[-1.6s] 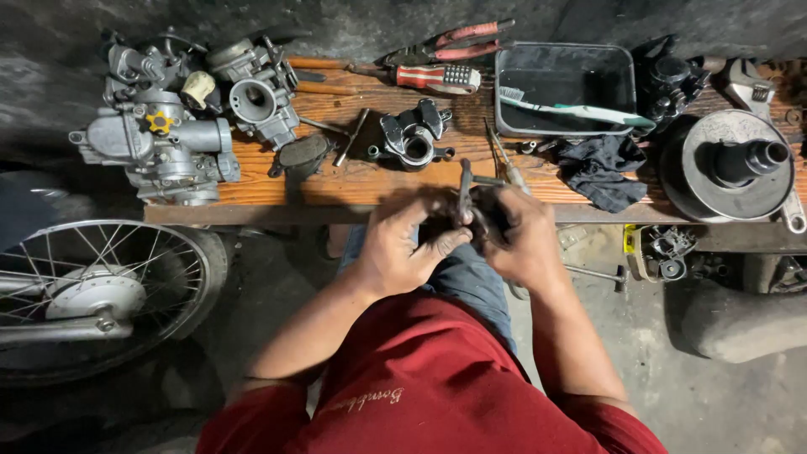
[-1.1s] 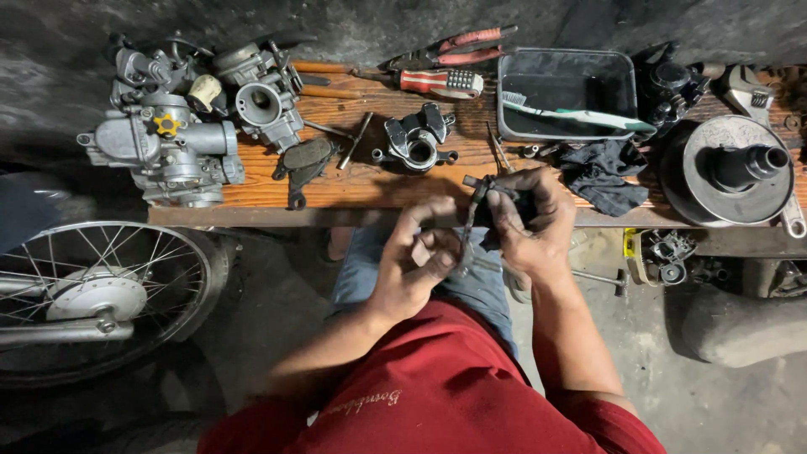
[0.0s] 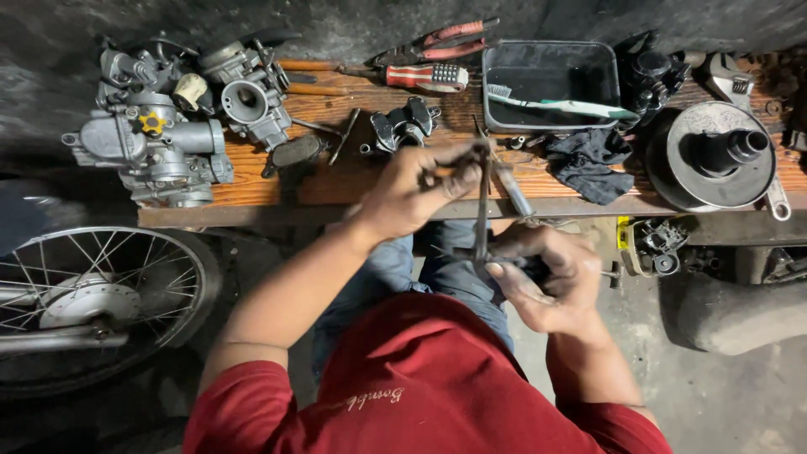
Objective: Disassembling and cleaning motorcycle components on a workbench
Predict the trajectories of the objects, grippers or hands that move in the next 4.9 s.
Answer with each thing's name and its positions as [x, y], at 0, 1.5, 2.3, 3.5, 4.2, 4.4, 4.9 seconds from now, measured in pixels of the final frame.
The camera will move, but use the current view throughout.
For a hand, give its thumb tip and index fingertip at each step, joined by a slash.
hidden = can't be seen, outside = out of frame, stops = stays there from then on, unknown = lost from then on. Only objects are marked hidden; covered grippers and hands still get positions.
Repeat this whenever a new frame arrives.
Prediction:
gray metal caliper bracket with pins: [483, 208] [441, 215] [401, 205] [427, 210] [398, 197] [401, 190] [404, 192]
dark blue cleaning rag: [532, 267] [499, 158] [500, 167] [500, 158] stops
left hand: [481, 181]/[493, 164] [453, 271]/[474, 254] [413, 222]/[367, 172] [436, 233]/[442, 194] [395, 206]/[430, 170] [410, 196]/[434, 169] [399, 208]/[410, 189]
right hand: [499, 266]/[507, 258] [482, 171]/[480, 148] [488, 161]/[498, 137] [443, 246]/[451, 210] [439, 219]/[446, 181] [442, 205]/[454, 188] [448, 190]/[455, 174]

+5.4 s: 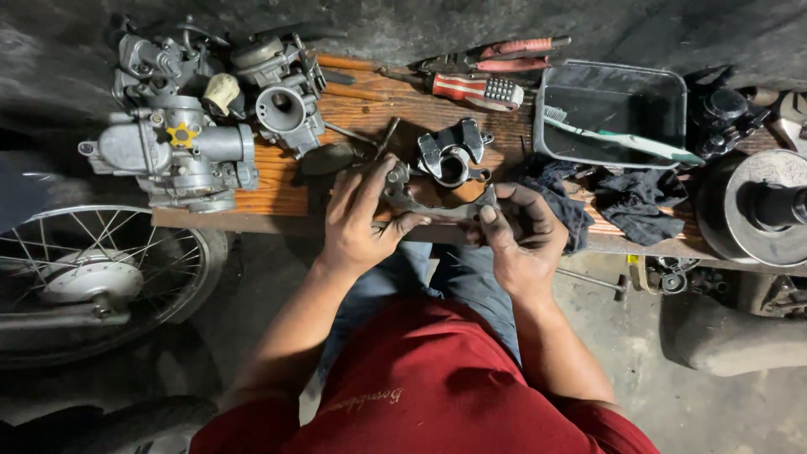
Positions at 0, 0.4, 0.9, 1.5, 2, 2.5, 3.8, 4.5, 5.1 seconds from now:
left hand: [430, 215]/[394, 161] [430, 208]/[395, 154] [433, 206]/[406, 155] [438, 204]/[407, 153] [443, 203]/[412, 146] [442, 204]/[409, 148] [435, 205]/[411, 158] [419, 200]/[399, 164] [397, 199]/[399, 142]
right hand: [488, 210]/[497, 193] [490, 208]/[498, 188] [480, 215]/[498, 184] [480, 211]/[501, 179] [476, 209]/[496, 176] stops

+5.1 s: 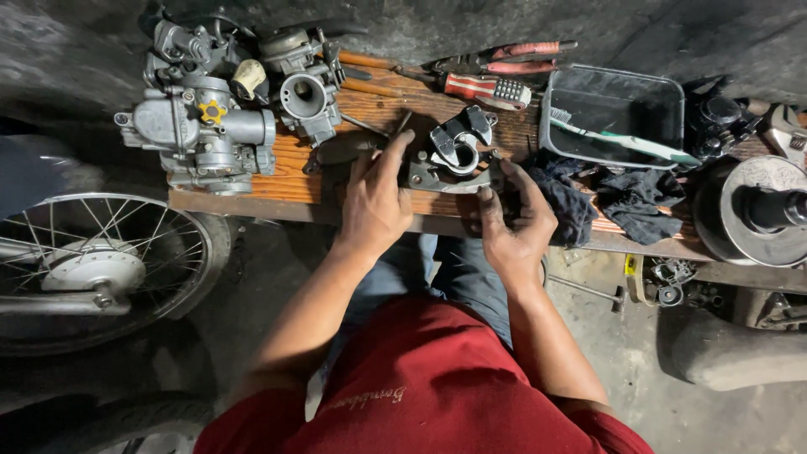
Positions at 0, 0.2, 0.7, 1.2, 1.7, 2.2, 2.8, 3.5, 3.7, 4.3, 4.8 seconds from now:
gray metal caliper bracket with pins: [454, 187] [458, 179] [467, 179] [468, 186] [461, 184] [451, 189] [446, 183] [446, 184] [443, 188] [443, 196] [443, 201]
left hand: [407, 189]/[412, 133] [414, 180]/[430, 133] [425, 177]/[446, 143] [417, 181]/[443, 153] [418, 180]/[442, 148] [398, 189]/[421, 156] [394, 174]/[413, 140] [400, 179]/[411, 142] [397, 179]/[406, 142] [394, 181]/[408, 146] [389, 182]/[412, 146]
right hand: [489, 187]/[505, 164] [496, 184]/[508, 163] [495, 181]/[502, 162] [504, 180]/[510, 158] [498, 179]/[506, 156] [496, 181]/[503, 162] [480, 191]/[490, 177] [488, 182]/[500, 165] [485, 188]/[501, 169] [488, 193]/[486, 181] [474, 203]/[485, 176]

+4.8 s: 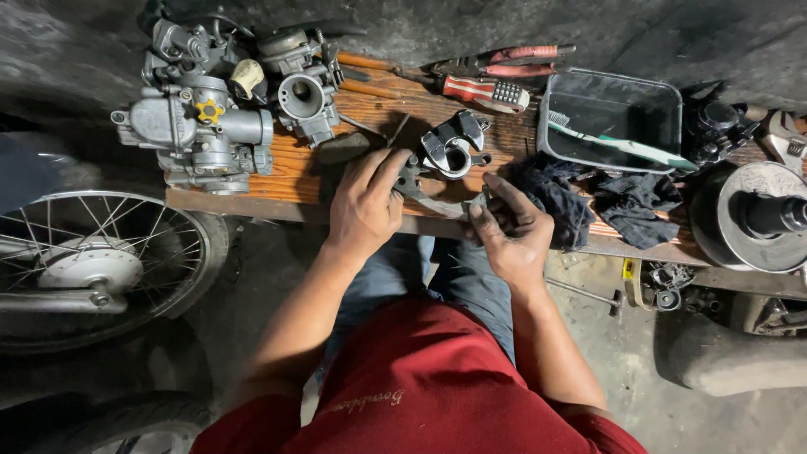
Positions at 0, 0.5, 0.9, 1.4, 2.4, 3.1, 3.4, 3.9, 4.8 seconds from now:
gray metal caliper bracket with pins: [444, 206] [441, 206] [443, 203] [444, 206] [430, 194] [427, 194] [426, 193] [426, 190] [466, 231]
left hand: [390, 186]/[414, 151] [395, 187]/[416, 152] [399, 187]/[415, 153] [397, 187]/[409, 166] [397, 181]/[405, 168] [401, 193]/[406, 165] [398, 191]/[404, 164] [401, 193]/[402, 168] [414, 179]/[407, 155]
right hand: [474, 208]/[486, 181] [481, 199]/[486, 181] [489, 196]/[493, 177] [489, 202]/[492, 182] [426, 200]/[426, 191] [428, 207]/[434, 195] [426, 210]/[427, 199] [425, 204]/[430, 192] [476, 227]/[470, 211]

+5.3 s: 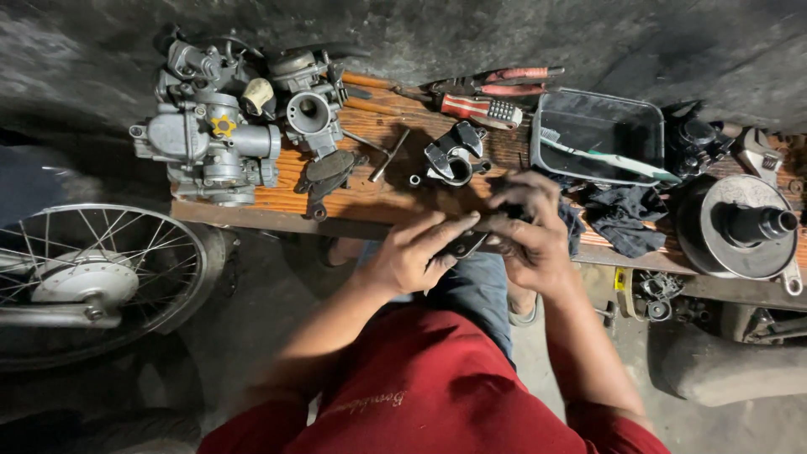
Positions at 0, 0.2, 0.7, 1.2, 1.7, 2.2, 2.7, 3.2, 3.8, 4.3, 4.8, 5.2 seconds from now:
gray metal caliper bracket with pins: [473, 237] [493, 212] [512, 217] [507, 225] [510, 241] [470, 252] [480, 266] [485, 274] [483, 265] [488, 279] [476, 260] [465, 255]
dark blue cleaning rag: [565, 214] [565, 214] [565, 214] [565, 214] [565, 214] [565, 214] [549, 213] [516, 187] [531, 226] [532, 222] [537, 198] [533, 190]
left hand: [459, 259]/[475, 221] [469, 250]/[487, 224] [471, 253]/[499, 244] [454, 217]/[468, 201] [456, 234]/[460, 198] [451, 227]/[451, 193] [477, 238]/[472, 208] [490, 242]/[490, 239] [488, 241]/[508, 211] [504, 256]/[509, 220] [478, 228]/[476, 192] [467, 224]/[466, 190]
right hand: [484, 241]/[476, 223] [503, 232]/[508, 207] [516, 216]/[533, 185] [532, 213]/[555, 184] [543, 248]/[584, 245] [488, 286]/[505, 286] [564, 214]/[576, 210] [495, 224]/[500, 209] [511, 235]/[510, 232] [515, 227]/[506, 224] [547, 185]/[549, 174] [516, 194]/[521, 190]

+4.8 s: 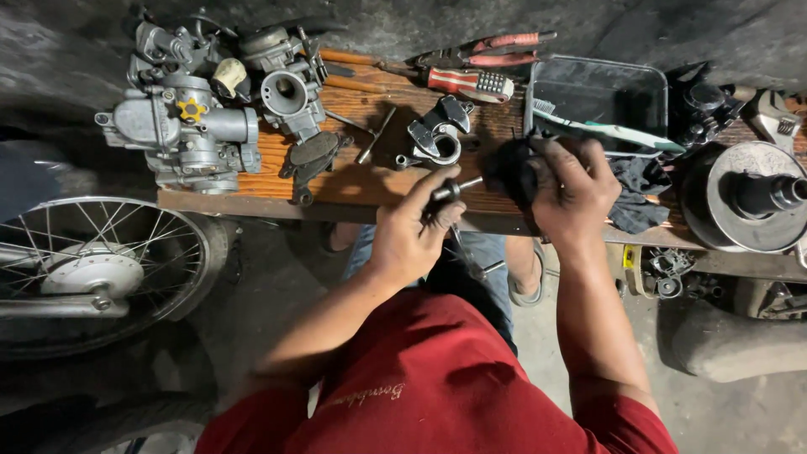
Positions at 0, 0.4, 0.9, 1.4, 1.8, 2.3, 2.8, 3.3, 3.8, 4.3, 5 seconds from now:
gray metal caliper bracket with pins: [460, 240] [450, 235] [445, 241] [446, 245] [391, 209] [381, 206] [381, 211] [384, 217] [427, 194] [429, 183] [403, 221]
dark blue cleaning rag: [517, 170] [514, 162] [499, 152] stops
left hand: [461, 207]/[456, 169] [450, 203]/[447, 168] [444, 209]/[443, 178] [439, 217]/[432, 189] [396, 171]/[394, 147] [389, 170]/[392, 137] [390, 167]/[382, 145] [422, 147]/[405, 104] [428, 140]/[420, 117] [425, 143]/[419, 119] [420, 140]/[418, 117]
right hand: [535, 156]/[535, 145] [503, 169]/[508, 164] [502, 175]/[511, 128] [512, 158]/[529, 139] [417, 272]/[427, 222] [399, 253]/[395, 247] [406, 242]/[407, 251] [371, 253]/[390, 211] [447, 214]/[453, 184] [453, 209]/[456, 163] [412, 257]/[413, 216]

